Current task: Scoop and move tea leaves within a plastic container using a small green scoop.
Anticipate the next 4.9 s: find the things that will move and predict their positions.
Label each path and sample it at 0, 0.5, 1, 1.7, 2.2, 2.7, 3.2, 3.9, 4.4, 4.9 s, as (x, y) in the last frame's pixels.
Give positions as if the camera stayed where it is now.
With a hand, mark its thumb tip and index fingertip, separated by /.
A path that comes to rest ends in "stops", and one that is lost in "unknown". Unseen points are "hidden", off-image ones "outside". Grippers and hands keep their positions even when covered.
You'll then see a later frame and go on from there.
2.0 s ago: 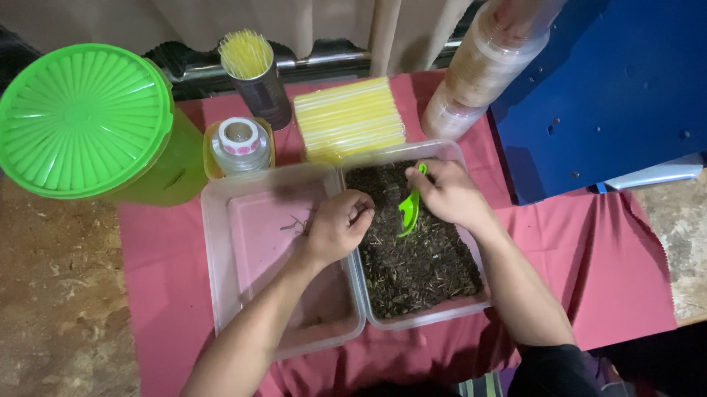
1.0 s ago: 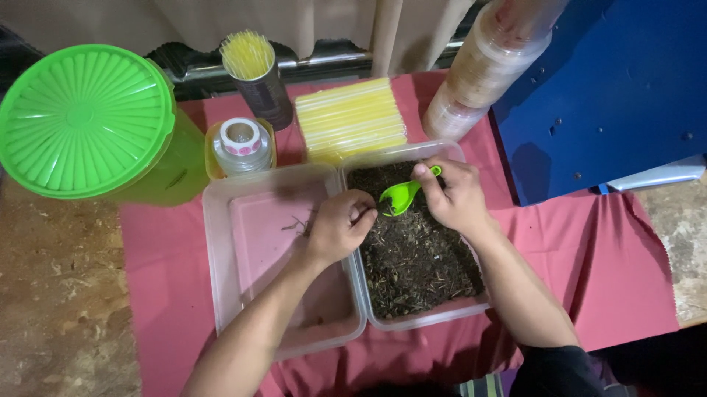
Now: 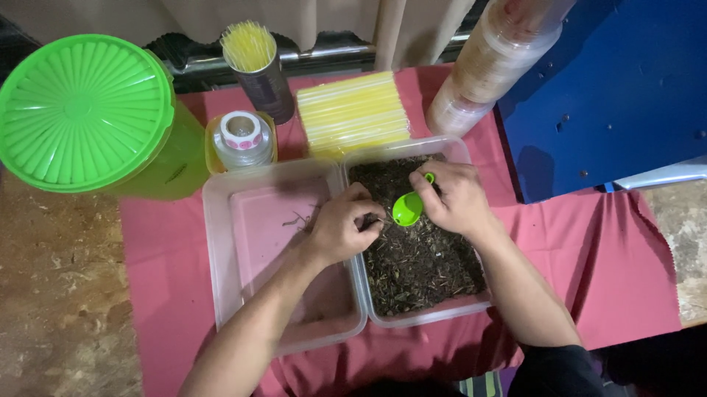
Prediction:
small green plastic scoop: (410, 205) (407, 205) (405, 208) (402, 186) (398, 192) (411, 179) (402, 185) (389, 193) (398, 191) (430, 165)
left hand: (380, 224)/(383, 216) (379, 211)/(381, 211) (382, 221)/(383, 211) (366, 196)/(369, 191) (363, 195)/(366, 196) (364, 198)/(366, 201) (369, 200)/(373, 200) (353, 201)/(348, 199) (317, 217)/(308, 220) (368, 208)/(362, 197)
right hand: (415, 175)/(418, 187) (413, 177)/(414, 186) (413, 176)/(413, 187) (416, 179)/(413, 184) (419, 168)/(414, 175) (426, 159)/(423, 161) (423, 163)/(417, 171) (411, 171)/(405, 176) (411, 175)/(410, 179) (424, 167)/(436, 173)

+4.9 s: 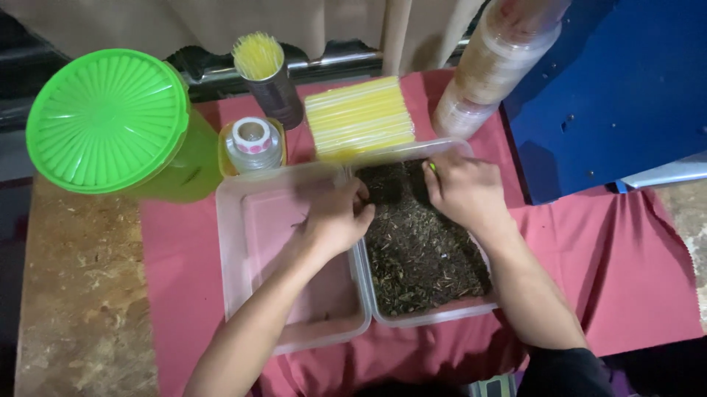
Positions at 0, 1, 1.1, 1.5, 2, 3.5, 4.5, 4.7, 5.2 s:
small green plastic scoop: (431, 167) (391, 176) (391, 183) (393, 190) (401, 190) (403, 184) (432, 199) (433, 200) (407, 178)
left hand: (371, 209)/(365, 199) (371, 203)/(371, 196) (373, 203)/(374, 195) (382, 205)/(377, 194) (381, 204)/(376, 189) (376, 203)/(376, 203) (369, 197)/(371, 204) (369, 194)/(367, 199) (362, 192)/(368, 197)
right hand: (425, 168)/(437, 174) (395, 179)/(396, 176) (398, 177)/(398, 178) (398, 176)/(398, 181) (412, 172)/(409, 180) (417, 166)/(414, 174) (424, 175)/(424, 183) (430, 170)/(432, 180) (423, 168)/(417, 172)

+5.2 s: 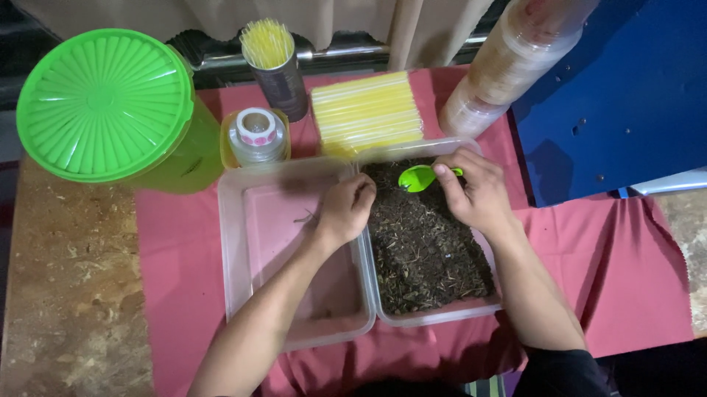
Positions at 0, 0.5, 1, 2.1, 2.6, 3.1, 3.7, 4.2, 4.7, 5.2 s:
small green plastic scoop: (420, 176) (411, 189) (446, 200) (409, 179) (418, 182) (426, 185) (435, 208) (442, 227) (425, 198) (443, 198)
left hand: (371, 189)/(377, 194) (365, 212)/(359, 214) (364, 226)/(357, 218) (378, 209)/(380, 194) (378, 204)/(381, 194) (378, 205)/(380, 197) (377, 203)/(376, 197) (376, 213)/(374, 202) (375, 208)/(373, 201) (378, 202)/(379, 186)
right hand: (437, 167)/(431, 171) (430, 173)/(424, 180) (445, 172)/(454, 176) (404, 184)/(409, 188) (441, 161)/(441, 155) (416, 184)/(428, 196) (436, 177)/(445, 186) (427, 202)/(431, 214) (430, 161)/(434, 179) (445, 164)/(453, 170)

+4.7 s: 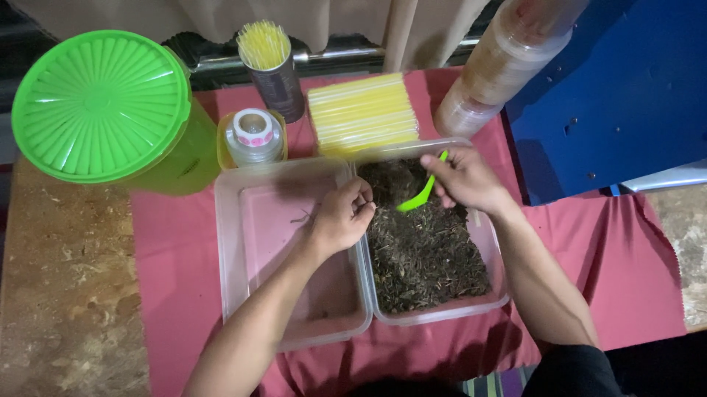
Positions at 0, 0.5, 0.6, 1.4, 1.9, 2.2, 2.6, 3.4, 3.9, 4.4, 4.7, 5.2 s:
small green plastic scoop: (421, 195) (439, 195) (438, 188) (414, 180) (408, 182) (410, 180) (412, 191) (396, 196) (401, 192) (400, 197) (380, 170) (383, 183)
left hand: (372, 206)/(369, 200) (374, 200)/(375, 184) (374, 197)/(378, 184) (378, 198)/(381, 193) (392, 199)/(389, 201) (379, 191)/(382, 189) (386, 206)/(383, 199) (357, 177)/(362, 182) (350, 171)/(356, 184) (351, 175)/(349, 179) (335, 201)/(336, 201) (365, 202)/(364, 188)
right hand: (425, 158)/(430, 177) (440, 162)/(448, 168) (438, 158)/(442, 160) (419, 168)/(419, 168) (418, 173)/(416, 175) (421, 169)/(421, 173) (423, 172)/(423, 181) (408, 182)/(410, 189) (407, 169)/(411, 169) (404, 167)/(408, 168) (392, 168)/(394, 165) (394, 172)/(393, 171)

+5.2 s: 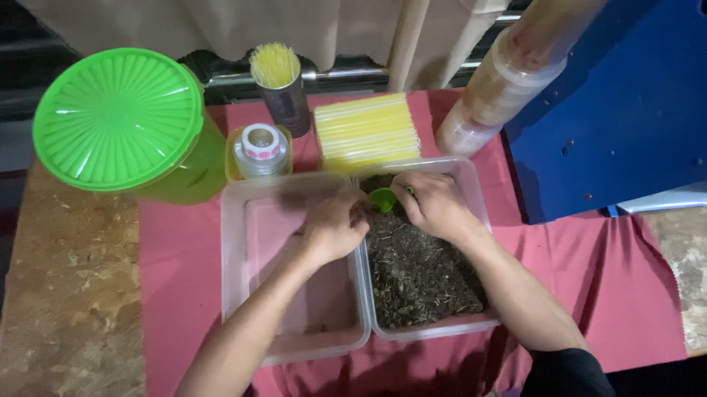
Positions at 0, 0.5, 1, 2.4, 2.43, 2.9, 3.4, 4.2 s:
small green plastic scoop: (384, 198) (404, 198) (395, 204) (400, 201) (399, 203) (402, 220) (422, 178) (413, 193)
left hand: (366, 217)/(366, 203) (377, 214)/(373, 208) (381, 214)/(371, 211) (372, 203)/(371, 204) (370, 202)/(371, 203) (366, 199)/(366, 202) (372, 205)/(370, 206) (370, 204)/(368, 205)
right hand: (395, 188)/(394, 187) (425, 164)/(424, 178) (414, 177)/(411, 187) (401, 199)/(399, 193) (401, 199)/(398, 195) (402, 195)/(401, 205) (425, 178)/(422, 174) (407, 196)/(409, 200)

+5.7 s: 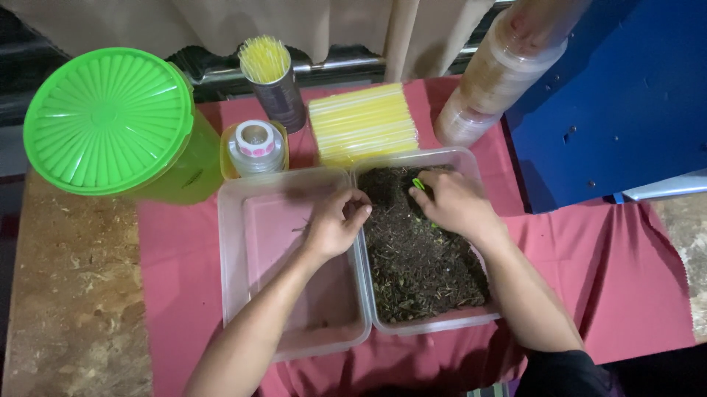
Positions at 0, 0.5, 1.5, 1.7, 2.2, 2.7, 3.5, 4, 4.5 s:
small green plastic scoop: (419, 185) (400, 206) (410, 214) (417, 213) (408, 202) (406, 197) (406, 200) (414, 207) (410, 189)
left hand: (367, 203)/(367, 200) (371, 200)/(370, 201) (344, 212)/(345, 210) (375, 219)/(376, 211) (382, 209)/(381, 202) (382, 206)/(384, 195) (383, 207)/(383, 205) (379, 210)/(377, 203) (376, 207)/(374, 204)
right hand: (415, 197)/(417, 186) (385, 208)/(382, 198) (392, 201)/(392, 195) (403, 190)/(412, 189) (401, 206)/(402, 205) (393, 203)/(396, 201) (388, 205)/(387, 202) (403, 185)/(398, 180) (431, 162)/(422, 165)

